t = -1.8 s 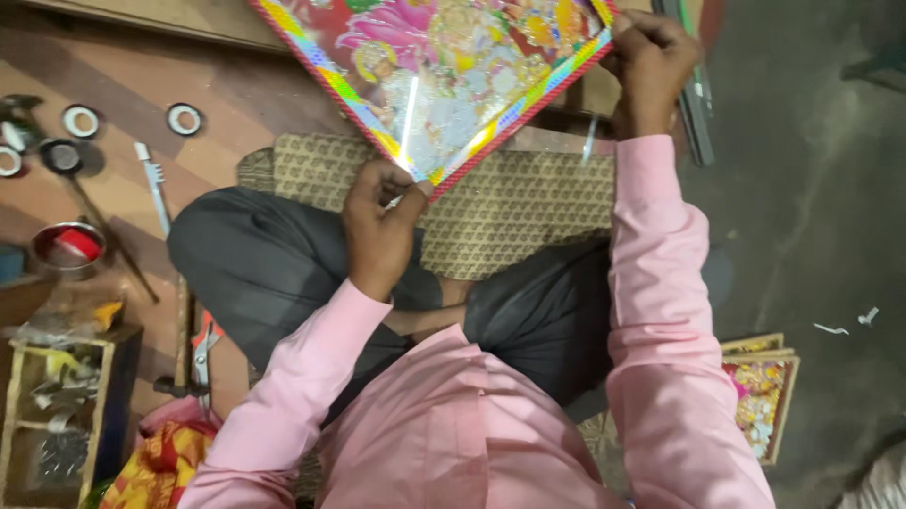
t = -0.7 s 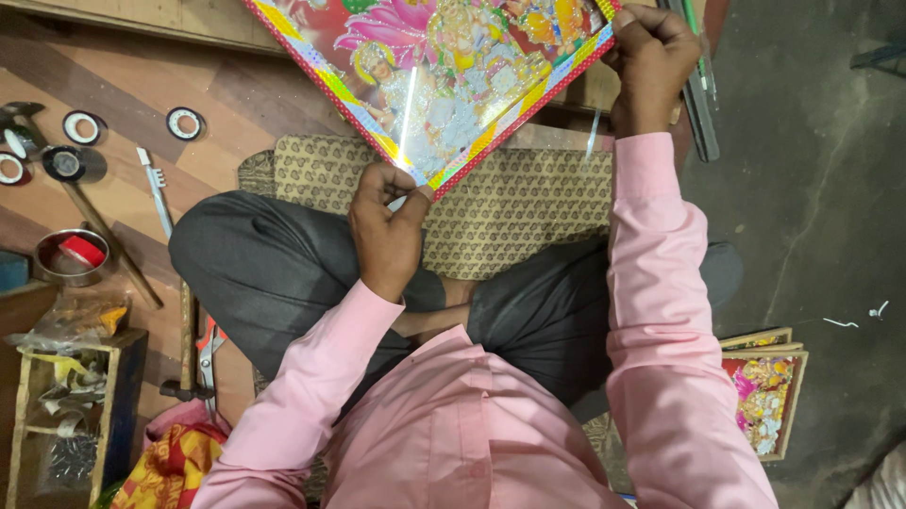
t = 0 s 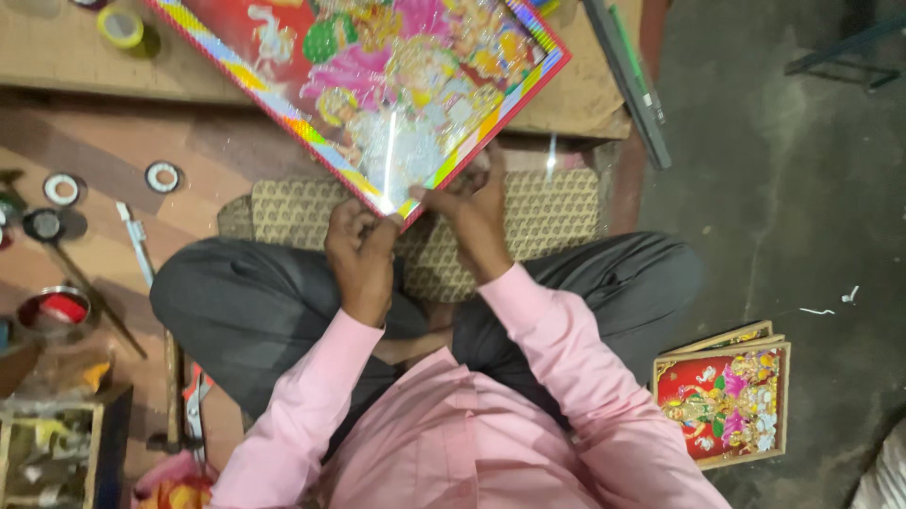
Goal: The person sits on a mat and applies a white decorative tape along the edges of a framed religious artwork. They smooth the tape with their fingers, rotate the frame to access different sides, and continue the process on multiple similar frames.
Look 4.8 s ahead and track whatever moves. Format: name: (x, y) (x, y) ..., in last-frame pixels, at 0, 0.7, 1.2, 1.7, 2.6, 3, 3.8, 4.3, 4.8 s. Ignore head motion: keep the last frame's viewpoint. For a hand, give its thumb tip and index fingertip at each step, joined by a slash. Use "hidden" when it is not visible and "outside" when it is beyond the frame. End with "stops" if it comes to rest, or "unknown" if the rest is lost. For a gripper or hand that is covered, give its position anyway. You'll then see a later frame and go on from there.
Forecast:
red-bordered framed deity picture: (371, 59) (389, 51) (407, 72) (410, 81) (415, 84) stops
thin metal cutting blade: (551, 156) hidden hidden (439, 215) (441, 215) (441, 216) hidden hidden hidden
left hand: (404, 206)/(386, 191) (420, 215)/(404, 195) (416, 211)/(402, 192) (397, 210)/(388, 185) (396, 210)/(391, 183) (397, 210)/(390, 183) (393, 204)/(397, 188) (397, 207)/(400, 188) (395, 214)/(396, 189)
right hand: (429, 183)/(481, 126) (571, 120)/(590, 121) (580, 149)/(584, 135) (428, 219)/(419, 199) (427, 218)/(416, 201) (426, 216)/(416, 200) (437, 223)/(422, 206) (441, 228)/(425, 210) (426, 220)/(415, 195)

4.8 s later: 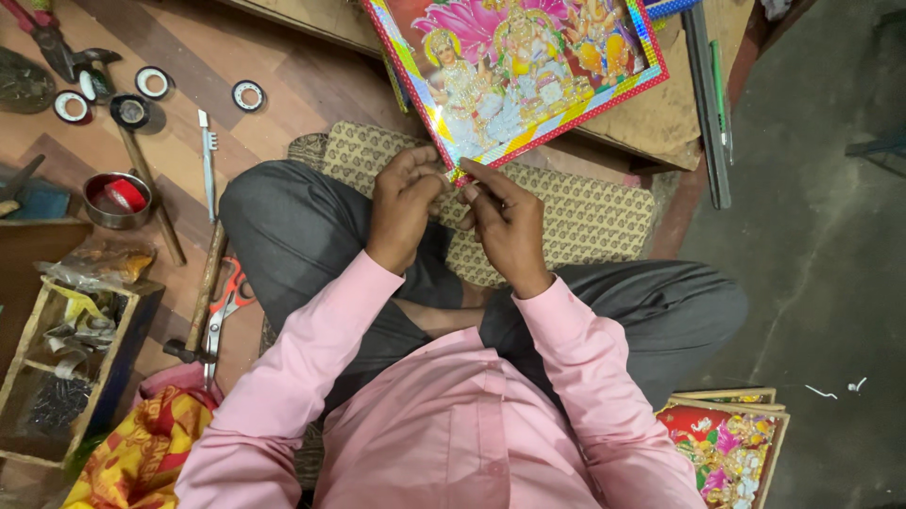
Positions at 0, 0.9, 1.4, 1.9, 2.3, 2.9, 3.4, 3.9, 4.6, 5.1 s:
red-bordered framed deity picture: (507, 42) (507, 44) (506, 40) (493, 8) outside outside outside outside stops
small roll of holographic tape: (432, 196) (432, 196) (415, 188) (374, 137) (338, 94) (279, 22) outside outside (485, 136) (483, 107)
left hand: (436, 180)/(443, 156) (440, 178)/(445, 153) (424, 160)/(437, 155) (468, 170)/(462, 180) (469, 157)/(465, 162) outside outside outside (517, 158)/(493, 62) (491, 122)/(476, 128)
right hand: (469, 193)/(464, 165) (468, 187)/(461, 162) (474, 194)/(467, 170) (648, 132)/(655, 120) (678, 55)/(658, 53) outside outside outside (539, 119)/(521, 103) (517, 99)/(514, 93)

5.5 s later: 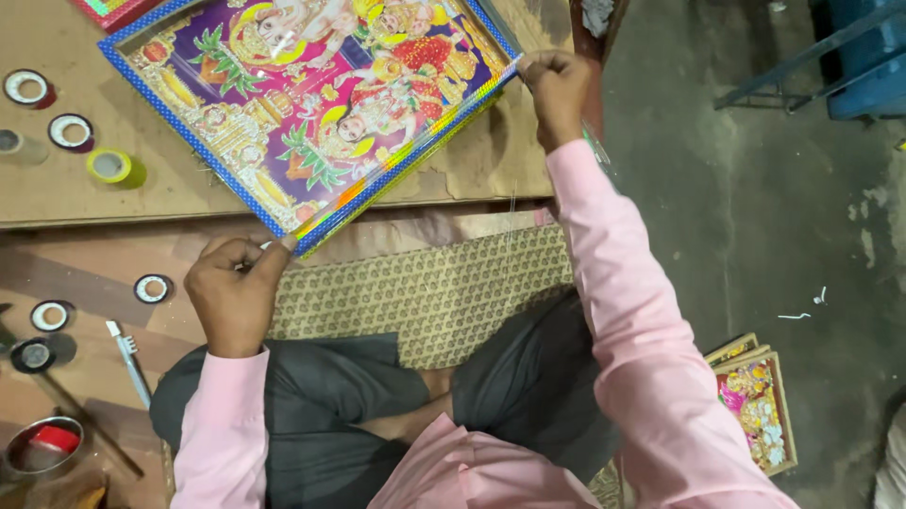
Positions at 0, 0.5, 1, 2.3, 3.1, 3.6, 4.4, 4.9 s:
blue-bordered framed deity picture: (314, 92) (314, 92) (314, 92) (362, 115) (348, 116) (323, 103) (345, 103) (345, 101)
left hand: (285, 244)/(267, 260) (289, 235)/(277, 228) (287, 233)/(275, 225) (295, 230)/(283, 224) (295, 231)/(282, 228) (292, 226)/(278, 220) (299, 219)/(279, 212) (284, 224)/(277, 216)
right hand: (521, 58)/(520, 59) (517, 61)/(516, 63) (513, 63)/(514, 64) (526, 51)/(531, 50) (483, 73)/(525, 58) (324, 211)/(382, 167) (452, 202)/(451, 180) (317, 240)/(302, 215)

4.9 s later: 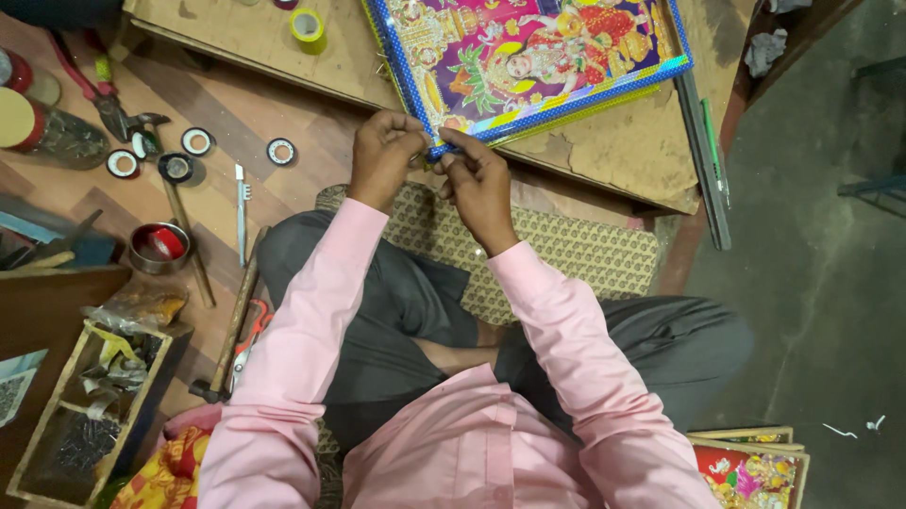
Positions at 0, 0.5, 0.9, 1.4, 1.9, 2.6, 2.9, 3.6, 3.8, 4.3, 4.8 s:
blue-bordered framed deity picture: (527, 42) (528, 44) (519, 38) (523, 24) (500, 58) (507, 72) (512, 82) stops
small roll of holographic tape: hidden (409, 152) (373, 136) (349, 137) (324, 137) (464, 254) (490, 240) (463, 217) (422, 203) stops
thin metal cutting blade: hidden hidden (653, 135) (607, 198) stops
left hand: (423, 136)/(418, 127) (415, 121)/(419, 123) (380, 89)/(381, 84) outside (340, 113)/(330, 94) (464, 260)/(448, 192) (510, 262)/(489, 176) (473, 228)/(454, 238) (442, 208)/(422, 216) (449, 203)/(428, 199) (450, 202)/(432, 200)
right hand: (446, 160)/(441, 133) (444, 159)/(437, 136) (622, 167)/(645, 151) (501, 186)/(528, 152) (508, 213)/(545, 170) (646, 160)/(653, 153) (544, 229)/(530, 211) (559, 197)/(562, 191) (634, 151)/(639, 151) stops

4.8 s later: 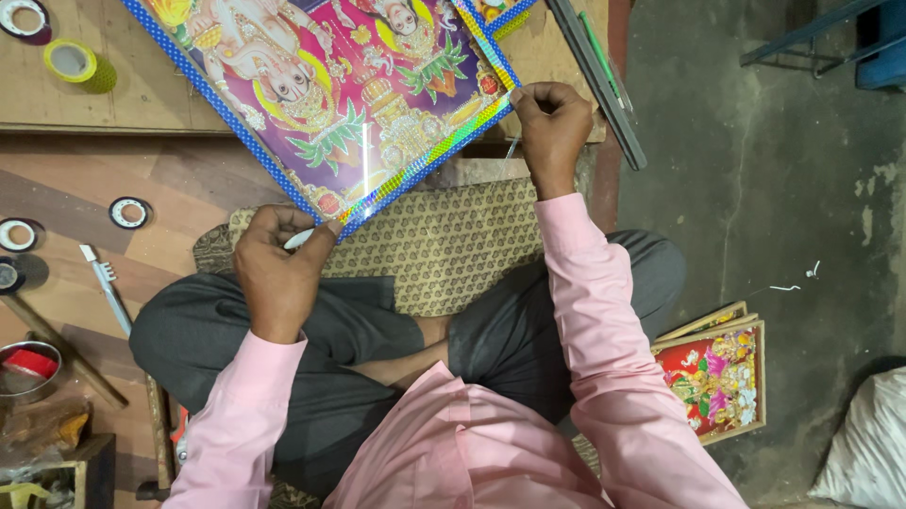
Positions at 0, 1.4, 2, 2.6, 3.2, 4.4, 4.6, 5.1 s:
blue-bordered framed deity picture: (326, 78) (356, 104) (344, 91) (326, 40) (352, 75) (360, 79) (347, 60) (327, 28)
small roll of holographic tape: (300, 238) (300, 238) hidden hidden hidden (299, 226) (279, 230) (227, 241)
thin metal cutting blade: (511, 148) (511, 148) (511, 148) hidden hidden hidden (548, 105) (502, 175)
left hand: (331, 222)/(311, 226) (331, 227)/(319, 227) (332, 224)/(306, 198) (360, 198)/(322, 175) (349, 211)/(326, 184) (292, 192)/(296, 182) (354, 206)/(346, 202) (368, 208)/(370, 209)
right hand: (517, 94)/(524, 95) (518, 83)/(519, 78) (421, 166)/(428, 152) (513, 126)/(531, 127) (401, 218)/(390, 191) (466, 183)/(471, 154) (540, 132)/(543, 117) (387, 179)/(434, 141)

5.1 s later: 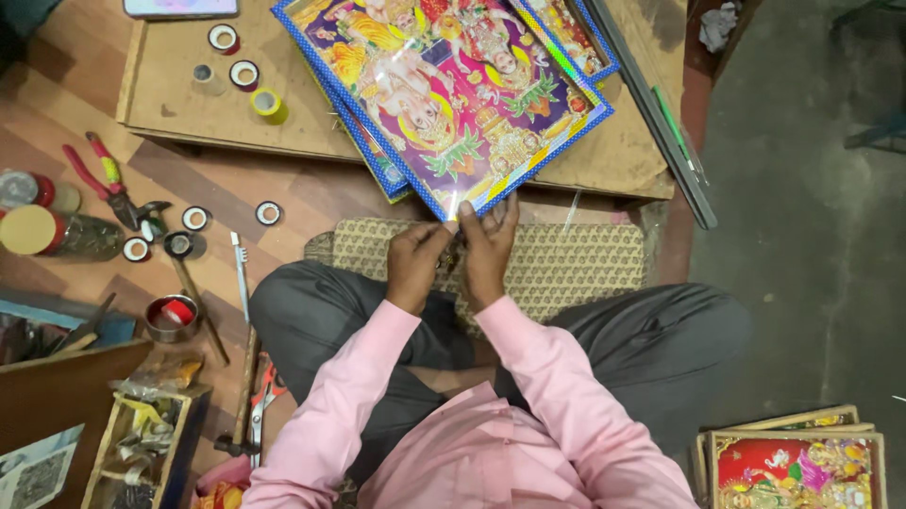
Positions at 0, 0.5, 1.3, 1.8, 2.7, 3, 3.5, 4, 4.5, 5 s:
blue-bordered framed deity picture: (442, 82) (438, 113) (436, 117) (436, 117) (436, 117) (436, 117) (436, 117) (436, 117) (447, 137) (441, 140)
small roll of holographic tape: (335, 238) (296, 242) (422, 272) (452, 270) (379, 252) (375, 260) stops
left hand: (449, 228)/(449, 230) (286, 204)/(287, 195) (431, 282)/(389, 221) (478, 285)/(429, 210) (395, 251)/(378, 265) (398, 250)/(382, 244) (399, 248)/(386, 245) (400, 250)/(387, 246) (405, 252)/(393, 248) (407, 251)/(398, 248)
right hand: (468, 206)/(512, 182) (582, 182)/(580, 152) (571, 179)/(575, 166) (482, 259)/(473, 248) (628, 111)/(630, 110) (627, 109)/(626, 111) (626, 111)/(626, 112) (625, 106)/(633, 104) (632, 104)/(635, 97) (633, 103)/(637, 96)

